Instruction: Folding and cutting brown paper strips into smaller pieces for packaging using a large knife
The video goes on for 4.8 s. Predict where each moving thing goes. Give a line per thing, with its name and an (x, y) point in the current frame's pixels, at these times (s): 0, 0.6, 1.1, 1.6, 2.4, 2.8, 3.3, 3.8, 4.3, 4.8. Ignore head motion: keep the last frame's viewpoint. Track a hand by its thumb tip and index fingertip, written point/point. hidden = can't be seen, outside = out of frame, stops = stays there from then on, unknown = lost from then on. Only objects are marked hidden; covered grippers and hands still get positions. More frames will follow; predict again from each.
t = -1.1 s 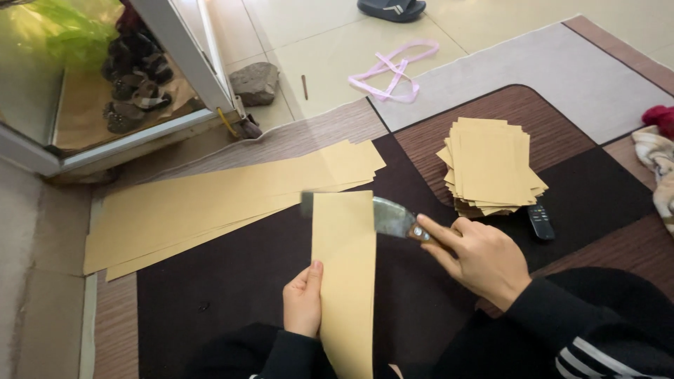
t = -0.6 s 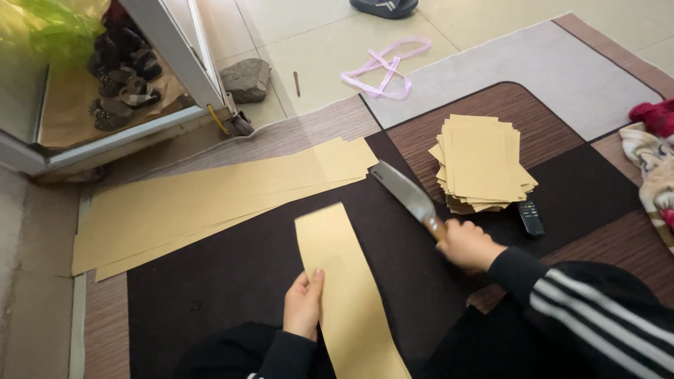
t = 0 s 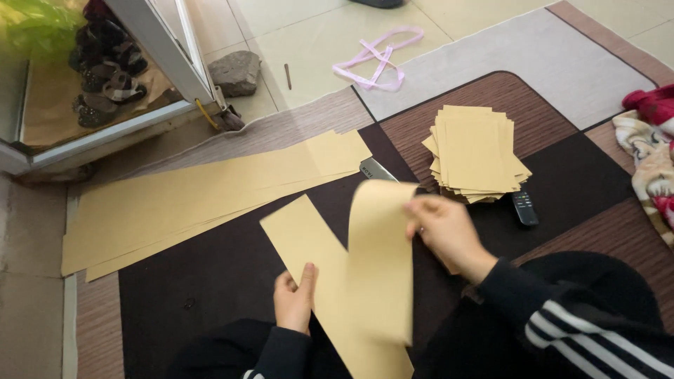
brown paper strip: (381, 253) (324, 256) (356, 284) (365, 295) (364, 294) (363, 293) (365, 255) (337, 257) (341, 260) (348, 277)
brown paper strip: (329, 282) (314, 267) stops
left hand: (309, 270)/(301, 271) (290, 278)/(301, 243) (341, 278)/(344, 280) (352, 283)/(357, 285) (350, 282)/(356, 276) (349, 281)/(354, 275) (339, 276)/(335, 276) (282, 264)/(299, 270) (276, 265)/(297, 274) (314, 269)/(315, 265)
right hand: (413, 206)/(404, 208) (375, 269)/(382, 282) (374, 259)/(369, 224) (375, 257)/(368, 250) (376, 254)/(370, 247) (374, 257)/(372, 251) (400, 219)/(398, 224) (388, 234)/(383, 238) (388, 239)/(383, 243) (381, 251)/(378, 229)

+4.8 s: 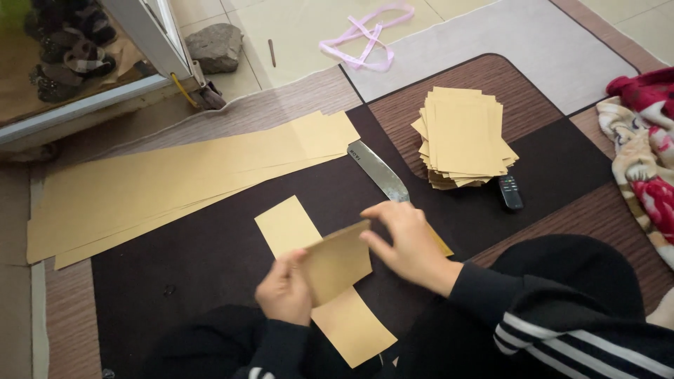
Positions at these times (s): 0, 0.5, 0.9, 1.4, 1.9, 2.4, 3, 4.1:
large knife with wooden handle: (396, 191) (396, 191) (396, 191) (396, 191) (396, 191) (390, 206) (310, 279) (305, 281)
brown paper strip: (335, 263) (366, 284) (371, 283) (379, 228) (354, 253) (332, 245) (294, 234) (336, 235)
left hand: (300, 256)/(301, 251) (338, 263)/(340, 255) (346, 262)/(347, 257) (314, 258)/(318, 254) (332, 265)/(342, 263) (311, 256)/(325, 256) (277, 251)/(291, 243) (312, 262)/(327, 270)
right hand: (369, 237)/(366, 215) (356, 257)/(352, 253) (361, 245)/(363, 250) (412, 181)/(408, 181) (389, 191)/(380, 204) (404, 226)/(421, 215) (418, 248)/(419, 206) (409, 242)/(412, 205)

